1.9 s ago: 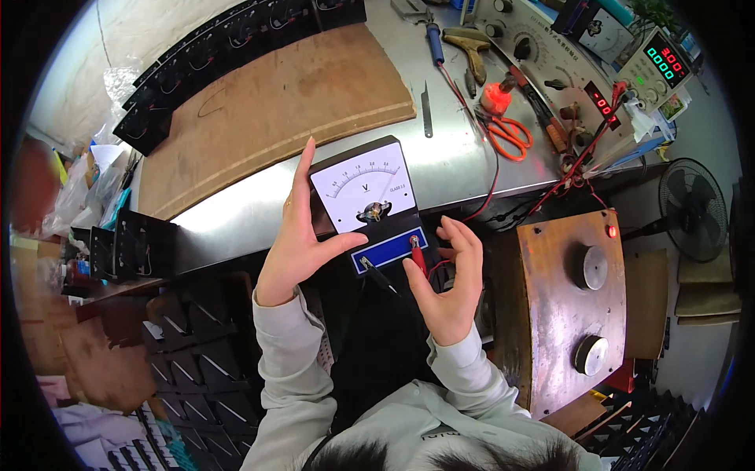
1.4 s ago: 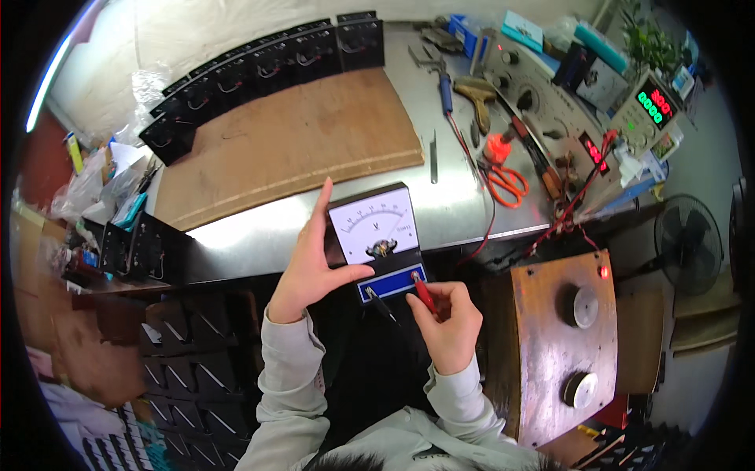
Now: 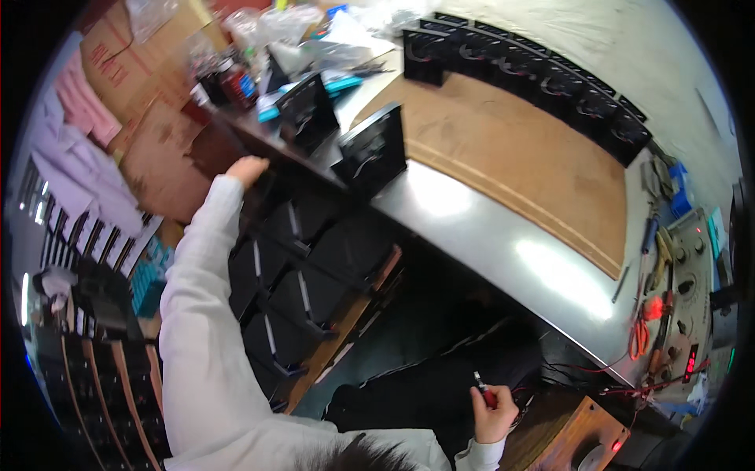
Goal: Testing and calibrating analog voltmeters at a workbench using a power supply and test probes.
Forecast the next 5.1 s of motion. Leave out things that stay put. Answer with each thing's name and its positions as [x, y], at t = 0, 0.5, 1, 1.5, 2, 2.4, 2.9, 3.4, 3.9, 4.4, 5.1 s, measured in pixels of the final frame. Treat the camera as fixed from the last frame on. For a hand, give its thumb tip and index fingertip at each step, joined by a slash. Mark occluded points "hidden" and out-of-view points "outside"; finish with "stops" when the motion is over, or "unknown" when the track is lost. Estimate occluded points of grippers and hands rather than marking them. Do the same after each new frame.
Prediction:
analog voltmeter with black case: [425, 57] [425, 57] [422, 66] [556, 269] [558, 310] [560, 312] [559, 313] [557, 312] [553, 402] outside outside
red alligator clip test lead: [487, 394] [490, 375] [471, 414] [518, 417] [531, 395] [532, 378] [559, 369] [553, 372] hidden hidden hidden
black alligator clip test lead: [480, 384] [483, 365] [466, 403] [515, 404] [531, 375] [526, 357] [532, 365] [528, 365] hidden hidden hidden
left hand: [257, 171]/[258, 171] [263, 72]/[262, 59] [412, 51]/[421, 46] [551, 323]/[563, 324] [541, 323]/[573, 245] [543, 330]/[571, 251] [544, 332]/[574, 254] [541, 335]/[570, 255] [516, 421]/[568, 377] [514, 424]/[542, 413] [490, 428]/[519, 414]
right hand: [474, 390]/[485, 391] [474, 371]/[487, 373] [464, 404]/[472, 405] [508, 409]/[518, 411] [524, 382]/[534, 389] [517, 367]/[540, 371] [554, 372]/[562, 379] [545, 373]/[557, 379] [515, 415]/[579, 422] outside outside

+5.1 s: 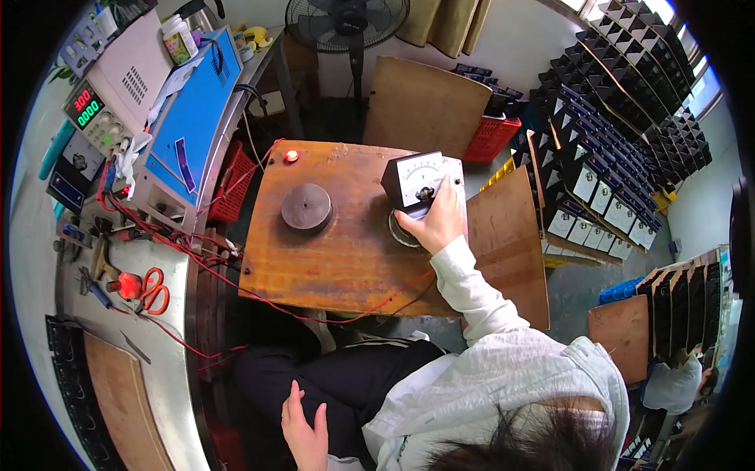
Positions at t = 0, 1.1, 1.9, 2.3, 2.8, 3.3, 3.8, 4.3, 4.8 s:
analog voltmeter with black case: [416, 185] [351, 214] [190, 424] [190, 426] [189, 421] outside outside hidden hidden
red alligator clip test lead: hidden hidden [231, 412] [233, 410] [239, 385] [298, 452] [266, 362] [254, 388] [188, 374]
black alligator clip test lead: hidden hidden [234, 442] [233, 443] [233, 432] [299, 461] [272, 432] [246, 398] [181, 381]
left hand: [322, 405]/[295, 381] [292, 417]/[257, 408] [211, 437]/[155, 439] [210, 440]/[155, 439] [208, 432]/[161, 434] outside outside outside unknown
right hand: [399, 214]/[448, 174] [345, 264]/[370, 200] [239, 416]/[198, 382] [241, 418]/[220, 393] [238, 391]/[238, 384] [305, 459]/[295, 457] [270, 376]/[266, 368] [256, 398]/[243, 391] [189, 383]/[178, 375]

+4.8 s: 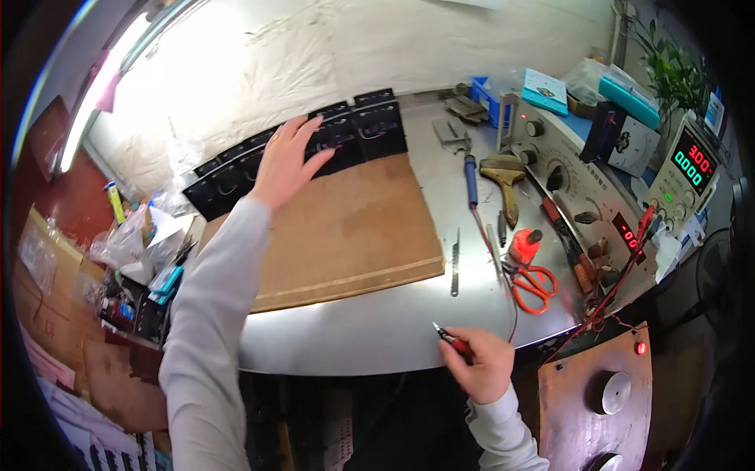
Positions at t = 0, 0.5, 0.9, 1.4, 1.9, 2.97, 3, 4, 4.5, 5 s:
analog voltmeter with black case: [337, 141] [338, 155] [343, 283] [388, 350] [389, 353] [389, 359] [394, 367] [627, 459] stops
analog voltmeter with black case: [380, 131] [385, 150] [394, 237] stops
red alligator clip test lead: [459, 345] [454, 352] [481, 384] [434, 435] [439, 412] hidden hidden hidden hidden hidden
black alligator clip test lead: [446, 336] [439, 339] [471, 372] [415, 420] [405, 401] hidden hidden hidden hidden hidden
left hand: [325, 152]/[317, 118] [361, 169]/[364, 158] [356, 276]/[317, 220] [381, 372]/[335, 301] [382, 370]/[337, 303] [384, 387]/[347, 322] [391, 394]/[354, 338] [461, 466]/[486, 440] unknown
right hand: [445, 344]/[452, 332] [440, 350]/[448, 336] [458, 380]/[467, 368] [412, 428]/[427, 425] [419, 412]/[437, 403] [395, 405]/[449, 356] [388, 408]/[449, 357] [604, 456]/outside stops

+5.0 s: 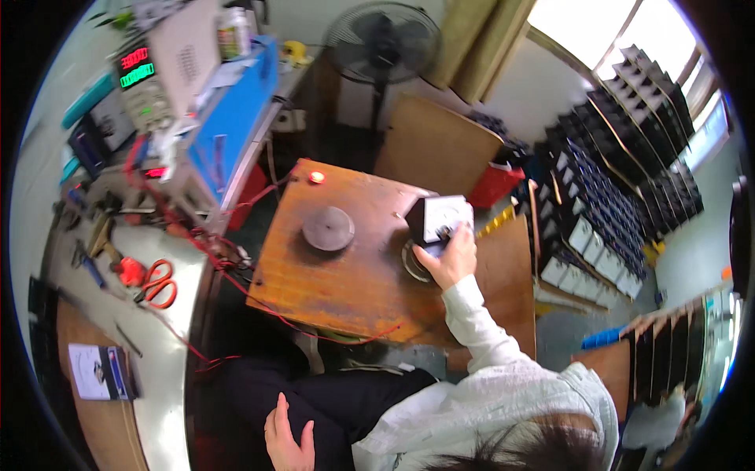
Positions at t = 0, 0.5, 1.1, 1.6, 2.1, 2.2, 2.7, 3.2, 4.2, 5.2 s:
analog voltmeter with black case: [439, 223] [185, 444] [173, 436] [174, 438] outside hidden hidden outside hidden hidden
analog voltmeter with black case: [101, 372] [101, 372] [101, 372] [101, 372] [101, 372] [101, 372] [101, 372] [101, 372] [164, 418] [167, 424]
red alligator clip test lead: hidden hidden [224, 419] [222, 420] [280, 460] [280, 453] [273, 383] [289, 388] [293, 391] [213, 398]
black alligator clip test lead: hidden hidden [224, 457] [223, 459] [276, 468] [277, 460] [279, 427] [283, 396] [281, 397] [215, 447]
left hand: [308, 421]/[279, 394] [221, 451]/[167, 468] [198, 451]/[136, 444] [196, 452]/[137, 445] outside unknown
right hand: [417, 251]/[464, 219] [235, 453]/[168, 408] [233, 429]/[221, 414] [227, 429]/[221, 415] [279, 464]/[271, 463] [282, 459]/[275, 457] [269, 392]/[264, 387] [287, 398]/[281, 393] [285, 405]/[282, 394] [220, 401]/[216, 393]

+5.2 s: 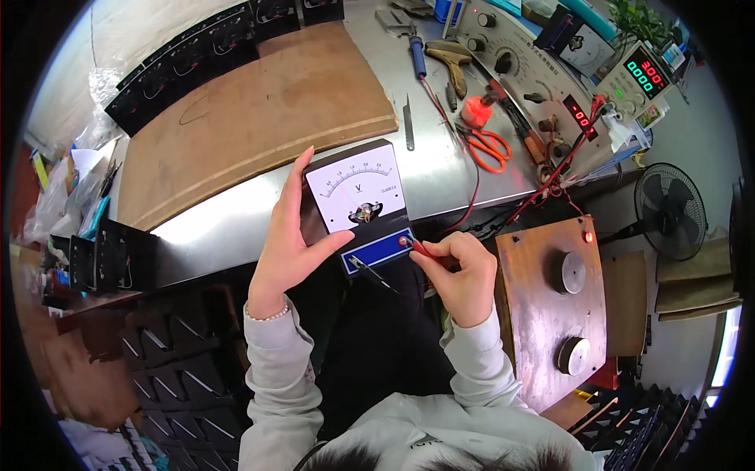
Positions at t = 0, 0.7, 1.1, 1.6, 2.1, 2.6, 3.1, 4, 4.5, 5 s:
analog voltmeter with black case: [361, 205] [361, 206] [440, 266] [592, 347] [591, 347] [591, 348] [592, 327] [348, 211] [349, 212] [355, 213]
red alligator clip test lead: [420, 248] [416, 253] hidden hidden hidden hidden hidden [398, 262] [398, 261] [430, 267]
left hand: [347, 234]/[311, 145] [350, 236]/[313, 153] [408, 308]/[394, 240] [454, 330]/[469, 300] [450, 341]/[444, 340] [444, 344]/[453, 331] [431, 330]/[439, 317] [343, 242]/[296, 155] [343, 241]/[292, 157] [351, 240]/[301, 167]
right hand: [420, 256]/[433, 251] [408, 263]/[421, 246] [399, 311]/[473, 246] [569, 346]/[601, 366] [569, 343]/[601, 366] [566, 345]/[597, 363] [564, 329]/[606, 338] [391, 275]/[431, 222] [393, 276]/[411, 253] [420, 268]/[432, 266]

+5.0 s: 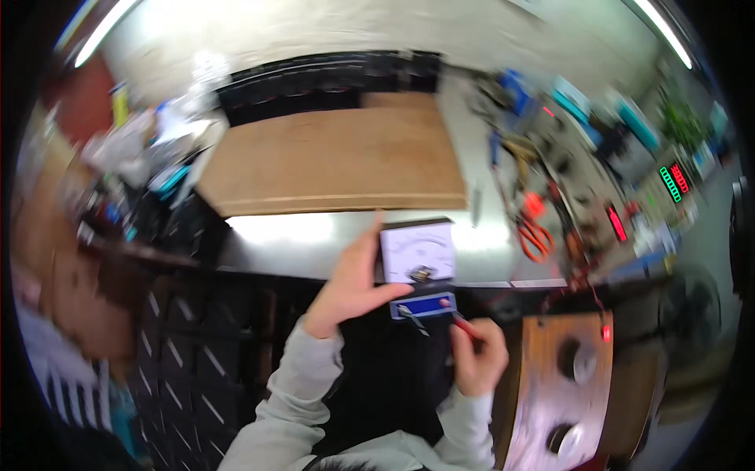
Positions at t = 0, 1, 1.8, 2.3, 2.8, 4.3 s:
analog voltmeter with black case: [419, 266] [143, 324] hidden hidden hidden hidden
analog voltmeter with black case: [341, 85] [341, 85] [341, 85] [342, 88] [400, 225] [431, 264]
red alligator clip test lead: [465, 326] [449, 368] [422, 363] [449, 367] [444, 359] [465, 314]
black alligator clip test lead: [414, 320] [436, 365] [409, 359] [439, 360] [433, 352] [425, 320]
left hand: [408, 288]/[384, 217] [134, 333]/[130, 309] [115, 220]/[98, 195] [328, 86]/[337, 57] [407, 276]/[413, 259] [424, 282]/[411, 205]
right hand: [456, 326]/[467, 326] [435, 369]/[444, 364] [408, 366]/[419, 362] [435, 366]/[448, 363] [431, 359]/[443, 355] [455, 317]/[468, 315]

